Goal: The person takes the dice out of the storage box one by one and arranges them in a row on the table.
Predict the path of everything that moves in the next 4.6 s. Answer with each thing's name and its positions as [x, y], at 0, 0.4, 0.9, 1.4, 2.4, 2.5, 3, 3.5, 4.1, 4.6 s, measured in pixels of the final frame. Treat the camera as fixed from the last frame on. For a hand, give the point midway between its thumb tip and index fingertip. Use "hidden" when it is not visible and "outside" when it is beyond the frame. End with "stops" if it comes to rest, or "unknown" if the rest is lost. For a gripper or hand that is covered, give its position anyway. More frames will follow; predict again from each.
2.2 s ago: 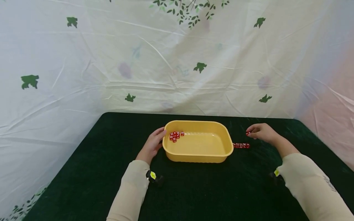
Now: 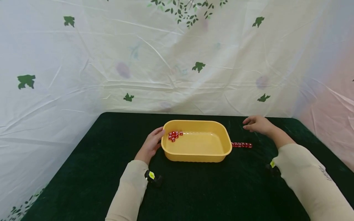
red die with white dots: [181, 133] [181, 133] [181, 133] [181, 133] [181, 133] [181, 133] [181, 134] [182, 136] [183, 134] [191, 126]
right hand: [243, 126] [228, 119] [207, 119] [191, 124] [180, 132] [180, 132] [181, 135] [181, 138] [182, 135] [191, 126]

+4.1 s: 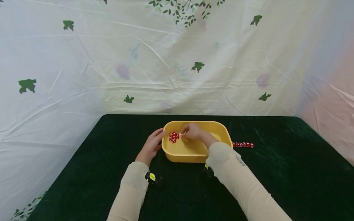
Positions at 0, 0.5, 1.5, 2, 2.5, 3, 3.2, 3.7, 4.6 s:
red die with white dots: [184, 135] [192, 126] [228, 120] [245, 124] [253, 134] [256, 143] stops
right hand: [183, 136] [192, 127] [228, 119] [245, 124] [253, 133] [255, 141] [254, 143] [254, 143] [244, 122]

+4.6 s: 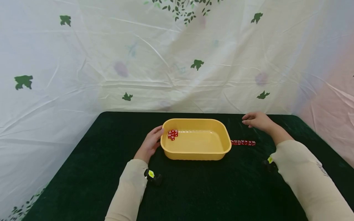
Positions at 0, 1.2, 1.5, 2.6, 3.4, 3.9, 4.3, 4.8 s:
right hand: [242, 121] [192, 116] [182, 122] [171, 137] [172, 138] [173, 139] [173, 140] [174, 137]

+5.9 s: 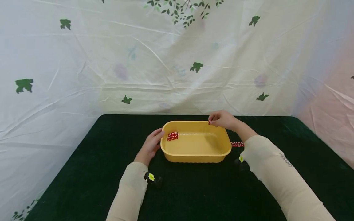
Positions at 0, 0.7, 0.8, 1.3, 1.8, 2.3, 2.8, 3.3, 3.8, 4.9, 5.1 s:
red die with white dots: [210, 123] [238, 122] [242, 123] [256, 132] [258, 141] [257, 145] stops
right hand: [210, 123] [239, 122] [242, 123] [255, 132] [258, 140] [256, 143] [257, 144] [257, 133] [243, 118] [199, 119] [192, 122]

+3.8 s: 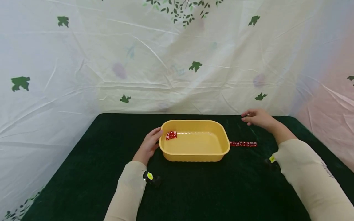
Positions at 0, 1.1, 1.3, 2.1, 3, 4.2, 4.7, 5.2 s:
red die with white dots: [175, 136] [175, 136] [175, 136] [175, 136] [175, 136] [177, 139] [178, 138] [189, 131]
right hand: [241, 118] [198, 118] [191, 121] [177, 130] [175, 135] [177, 139] [178, 139] [189, 132]

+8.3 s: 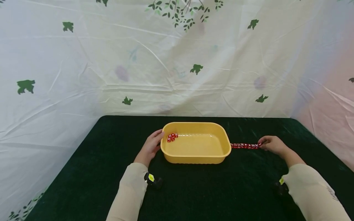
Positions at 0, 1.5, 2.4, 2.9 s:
right hand: [260, 145] [254, 127] [222, 111] [200, 115]

